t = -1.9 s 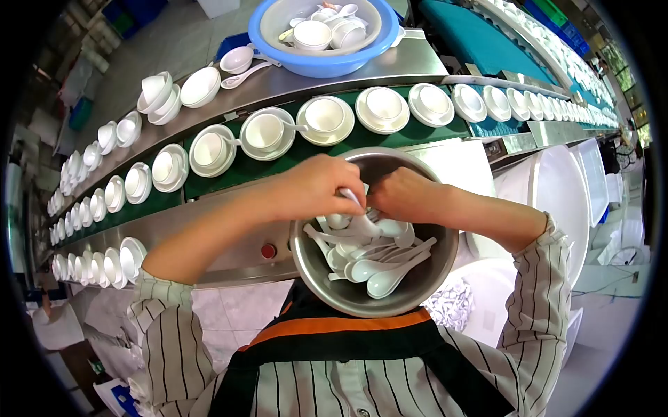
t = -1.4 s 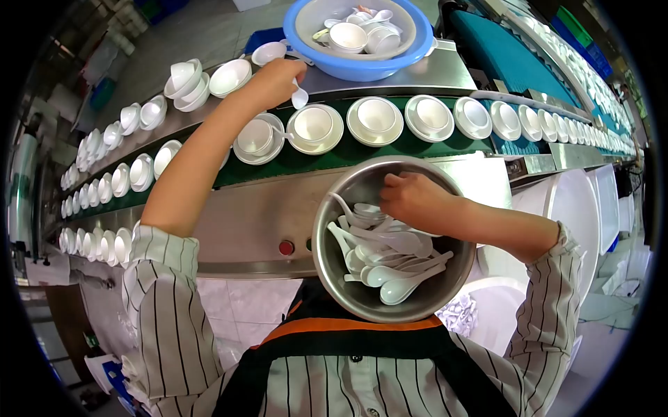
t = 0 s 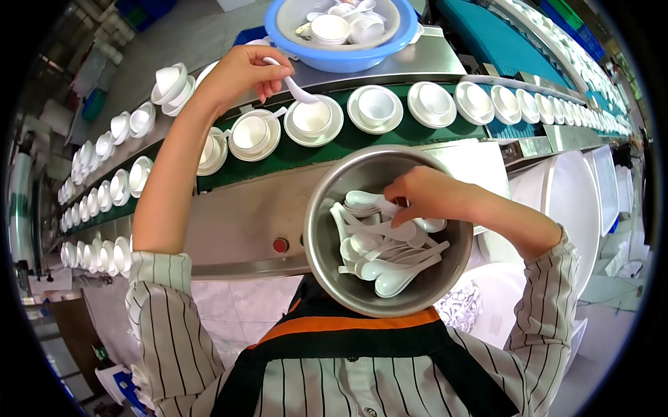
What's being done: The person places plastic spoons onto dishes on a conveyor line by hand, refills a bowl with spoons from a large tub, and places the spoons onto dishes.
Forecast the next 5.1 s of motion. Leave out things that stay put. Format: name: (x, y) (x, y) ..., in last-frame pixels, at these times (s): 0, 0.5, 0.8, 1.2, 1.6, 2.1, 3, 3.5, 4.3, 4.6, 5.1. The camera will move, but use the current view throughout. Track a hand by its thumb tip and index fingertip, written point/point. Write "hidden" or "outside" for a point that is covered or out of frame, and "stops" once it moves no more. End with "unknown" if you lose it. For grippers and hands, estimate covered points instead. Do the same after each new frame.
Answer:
white plastic spoon: (293, 85) (268, 105) hidden hidden hidden hidden hidden hidden hidden hidden hidden
white plastic spoon: (371, 200) (354, 81) (334, 113) (334, 113) (334, 113) hidden hidden hidden hidden hidden hidden
white plastic spoon: hidden hidden hidden (373, 207) (331, 72) (322, 102) hidden hidden hidden hidden hidden
white plastic spoon: hidden hidden hidden (396, 211) (408, 74) (375, 107) hidden hidden hidden hidden hidden
white plastic spoon: hidden hidden hidden hidden (435, 228) (439, 233) (414, 104) hidden hidden hidden hidden
white plastic spoon: hidden hidden hidden hidden hidden hidden (364, 131) (379, 73) (362, 107) stops
white plastic spoon: hidden hidden hidden hidden hidden hidden (419, 205) (417, 204) (430, 111) stops
left hand: (289, 70)/(288, 75) (262, 92)/(263, 91) (299, 122)/(302, 108) (347, 234)/(349, 223) (323, 71)/(318, 66) (331, 103)/(328, 89) (358, 122)/(350, 119) (387, 62)/(377, 54) (430, 178)/(431, 165) (409, 223)/(412, 204) (434, 219)/(428, 199)
right hand: (398, 222)/(398, 207) (358, 79)/(358, 79) (369, 121)/(369, 110) (418, 222)/(417, 210) (418, 71)/(418, 69) (422, 203)/(423, 187) (413, 114)/(409, 100) (466, 212)/(460, 210) (464, 222)/(466, 208) (486, 224)/(480, 211) (421, 87)/(418, 81)

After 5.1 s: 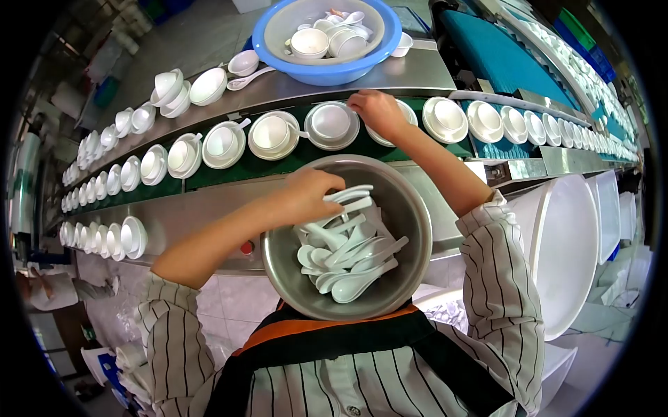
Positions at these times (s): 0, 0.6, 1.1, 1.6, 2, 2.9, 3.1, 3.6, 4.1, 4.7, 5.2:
white plastic spoon: (349, 193) (202, 118) (219, 108) (233, 111) (161, 155) (161, 155) (161, 155) (161, 155) hidden hidden hidden
white plastic spoon: (350, 206) (326, 127) (366, 89) (358, 95) (315, 119) (315, 119) hidden hidden hidden hidden hidden
white plastic spoon: hidden hidden hidden hidden (330, 216) (331, 198) (322, 146) (378, 94) hidden hidden hidden
white plastic spoon: hidden hidden hidden hidden hidden hidden hidden (341, 230) (352, 137) (347, 119) (347, 119)
white plastic spoon: hidden hidden hidden hidden hidden hidden hidden hidden (313, 244) (341, 179) (385, 82)
left hand: (339, 211)/(340, 196) (315, 113)/(317, 116) (279, 93)/(277, 94) (273, 114)/(268, 113) (265, 124)/(257, 106) (304, 197)/(309, 192) (302, 140)/(298, 138) (318, 228)/(324, 223) (339, 142)/(323, 143) (350, 185)/(339, 182) (372, 185)/(368, 169)
right hand: (355, 104)/(354, 100) (341, 99)/(343, 95) (377, 65)/(378, 57) (376, 76)/(376, 69) (377, 96)/(380, 88) (371, 103)/(367, 94) (336, 115)/(327, 100) (371, 88)/(372, 85) (347, 130)/(345, 124) (363, 105)/(363, 110) (412, 75)/(410, 71)

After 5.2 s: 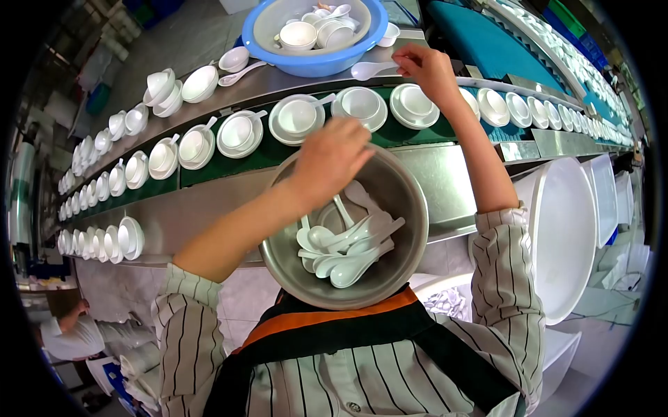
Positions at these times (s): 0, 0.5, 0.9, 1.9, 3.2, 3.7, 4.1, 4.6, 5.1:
white plastic spoon: (374, 69) (343, 105) (343, 105) hidden hidden hidden hidden hidden hidden
white plastic spoon: hidden (358, 155) (371, 68) hidden hidden hidden hidden hidden hidden
white plastic spoon: hidden hidden hidden (310, 105) (252, 120) (252, 120) hidden hidden hidden
white plastic spoon: hidden hidden hidden (405, 68) (317, 109) (317, 109) (317, 109) hidden hidden
white plastic spoon: hidden hidden hidden hidden hidden (359, 167) (377, 91) hidden hidden
white plastic spoon: hidden hidden hidden hidden hidden (343, 154) (311, 121) (361, 116) (379, 95)
left hand: (368, 157)/(364, 143) (346, 176)/(342, 167) (359, 196)/(348, 167) (296, 94)/(298, 98) (352, 282)/(347, 264) (351, 168)/(347, 159) (314, 112)/(317, 116) (370, 116)/(366, 113) (387, 245)/(380, 232)
right hand: (397, 62)/(395, 58) (365, 109)/(360, 117) (395, 68)/(390, 60) (406, 66)/(408, 66) (376, 83)/(377, 77) (380, 150)/(369, 138) (385, 85)/(384, 78) (384, 77)/(374, 70) (382, 95)/(381, 87)

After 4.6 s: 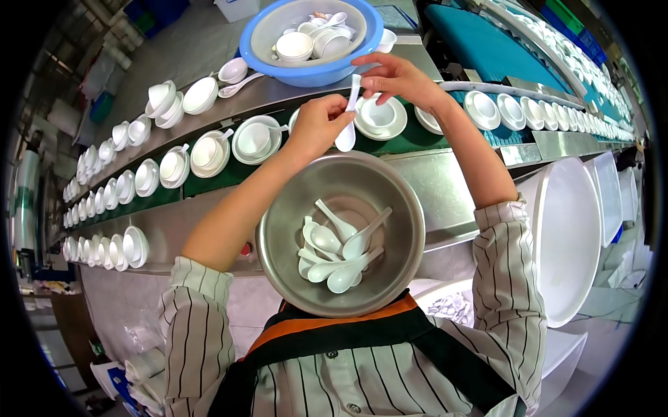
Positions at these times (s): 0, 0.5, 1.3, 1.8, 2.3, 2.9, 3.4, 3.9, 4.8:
white plastic spoon: (349, 118) (365, 98) (299, 127) hidden hidden hidden hidden hidden hidden
white plastic spoon: (364, 236) (372, 232) (350, 98) (327, 120) hidden hidden hidden hidden hidden
white plastic spoon: hidden hidden (342, 238) (334, 177) (307, 106) (318, 116) (270, 134) (270, 134) hidden
white plastic spoon: hidden hidden hidden hidden hidden (318, 252) (334, 264) (337, 198) (331, 127)
white plastic spoon: hidden hidden hidden hidden hidden hidden hidden (330, 279) (349, 273)
left hand: (354, 116)/(351, 114) (378, 231)/(370, 220) (322, 225)/(327, 220) (304, 173)/(305, 171) (313, 92)/(306, 90) (327, 119)/(316, 108) (327, 267)/(335, 259) (335, 206)/(332, 201) (337, 274)/(335, 266)
right hand: (364, 81)/(356, 76) (367, 98)/(367, 91) (372, 94)/(374, 91) (340, 118)/(338, 108) (354, 259)/(351, 255) (380, 108)/(377, 101) (387, 252)/(380, 249) (358, 102)/(358, 96) (347, 114)/(349, 102)

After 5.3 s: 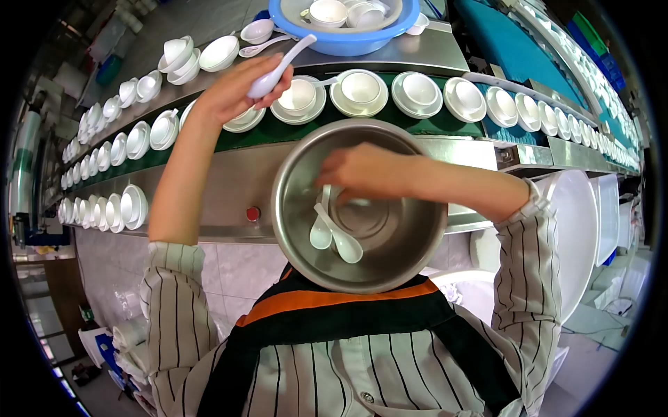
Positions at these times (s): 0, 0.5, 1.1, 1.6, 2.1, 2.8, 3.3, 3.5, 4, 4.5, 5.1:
stainless steel bowl: (359, 205) (359, 205) (359, 205) (359, 205) (352, 217) (398, 278) (371, 299) (360, 295) (380, 339) (413, 309) (347, 277)
white plastic spoon: (278, 69) (316, 57) (283, 86) (283, 86) hidden hidden hidden hidden hidden hidden hidden
white plastic spoon: (322, 224) (332, 221) (344, 70) hidden hidden hidden hidden hidden hidden hidden hidden
white plastic spoon: (341, 239) (341, 239) (341, 239) (329, 88) hidden hidden hidden hidden hidden hidden hidden
white plastic spoon: hidden hidden hidden hidden hidden hidden hidden hidden (419, 364) (517, 353) (310, 149)
left hand: (281, 61)/(288, 80) (307, 62)/(307, 57) (351, 183)/(348, 168) (337, 107)/(329, 83) (286, 209)/(298, 201) (399, 282)/(413, 270) (389, 298)/(391, 288) (374, 292)/(374, 289) (386, 314)/(391, 316) (365, 327)/(380, 321) (265, 322)/(277, 315)
right hand: (344, 197)/(332, 184) (354, 219)/(356, 204) (353, 74)/(353, 69) (360, 87)/(354, 77) (456, 127)/(454, 107) (384, 349)/(382, 352) (421, 319)/(414, 322) (391, 304)/(383, 307) (425, 365)/(423, 361) (513, 361)/(517, 352) (320, 150)/(321, 143)

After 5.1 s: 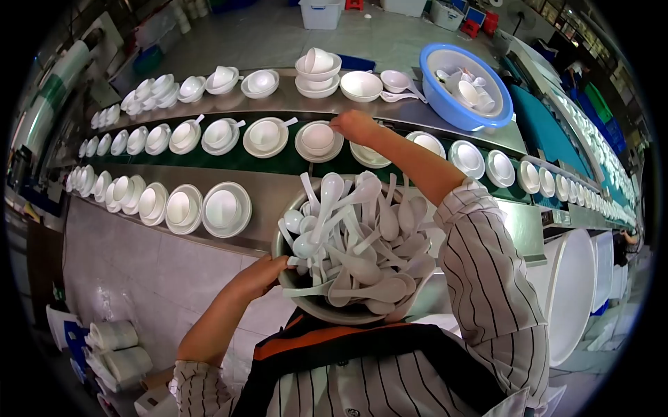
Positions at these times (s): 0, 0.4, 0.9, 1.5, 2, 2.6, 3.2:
white plastic spoon: (330, 126) (319, 137) hidden hidden hidden hidden hidden
white plastic spoon: hidden (317, 202) (319, 95) (326, 139) hidden hidden hidden
white plastic spoon: hidden (369, 199) (406, 120) (407, 144) hidden hidden hidden
white plastic spoon: hidden hidden hidden (364, 197) (386, 120) (374, 150) hidden
white plastic spoon: hidden hidden hidden (420, 215) (450, 136) (419, 166) hidden
white plastic spoon: hidden hidden hidden hidden hidden (392, 196) (368, 154)
white plastic spoon: hidden hidden hidden hidden hidden (419, 211) (420, 153)
left hand: (298, 258)/(304, 260) (304, 199)/(306, 196) (326, 87)/(320, 87) (380, 182)/(378, 165) (370, 112)/(370, 108) (384, 188)/(378, 180) (348, 154)/(350, 149)
right hand: (337, 128)/(337, 124) (381, 190)/(392, 182) (406, 108)/(396, 99) (413, 176)/(407, 176) (462, 134)/(465, 127) (426, 204)/(423, 195) (437, 144)/(437, 141)

